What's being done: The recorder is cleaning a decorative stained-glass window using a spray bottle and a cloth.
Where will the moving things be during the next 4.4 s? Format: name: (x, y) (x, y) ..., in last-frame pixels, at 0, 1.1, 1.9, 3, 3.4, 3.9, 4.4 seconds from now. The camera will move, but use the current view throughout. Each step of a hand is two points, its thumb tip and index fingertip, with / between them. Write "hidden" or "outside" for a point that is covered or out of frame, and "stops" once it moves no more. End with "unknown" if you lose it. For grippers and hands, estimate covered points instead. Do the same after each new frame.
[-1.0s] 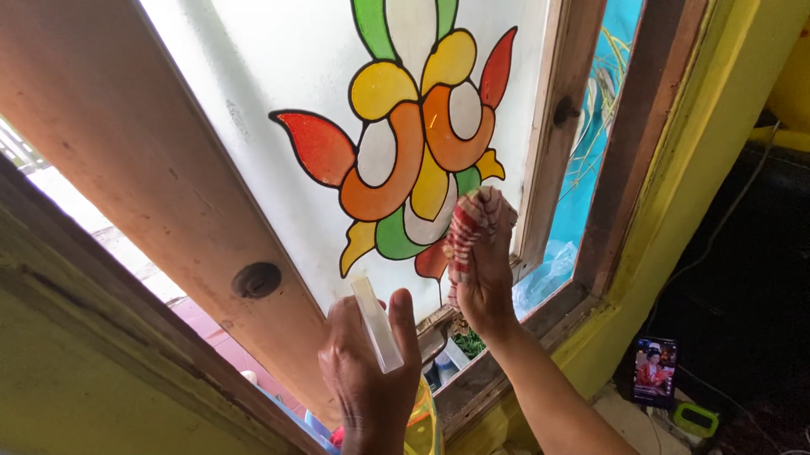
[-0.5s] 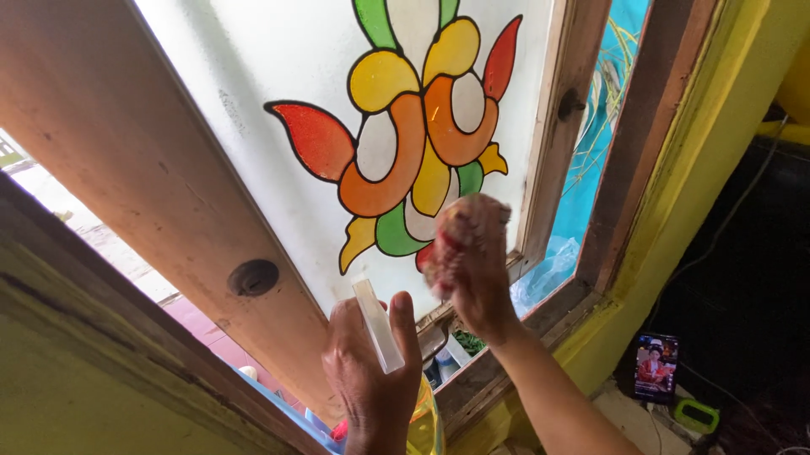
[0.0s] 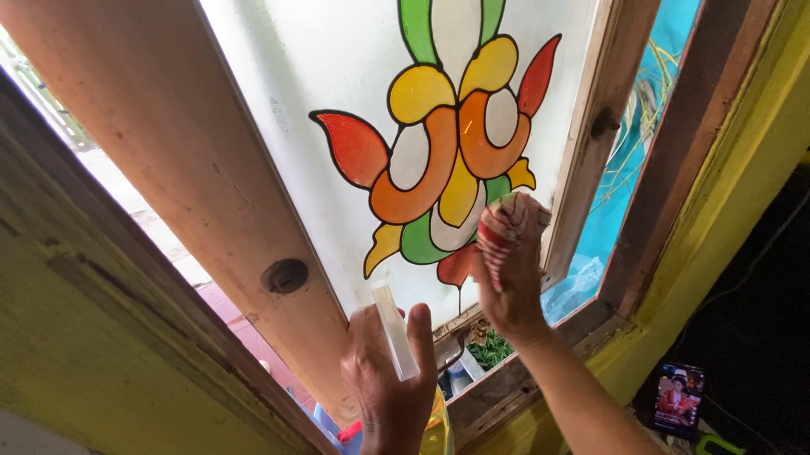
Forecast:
yellow spray bottle with white nozzle: (411, 379) (411, 384) (411, 380) (415, 380) (415, 382) (417, 385) (415, 397)
red and white striped cloth: (510, 230) (465, 306) (459, 300) (508, 272) (462, 301) (458, 306) (529, 270)
right hand: (476, 253)/(526, 195) (435, 341)/(429, 316) (445, 317)/(450, 290) (501, 273)/(501, 252) (440, 332)/(427, 328) (429, 333)/(418, 326) (517, 270)/(513, 254)

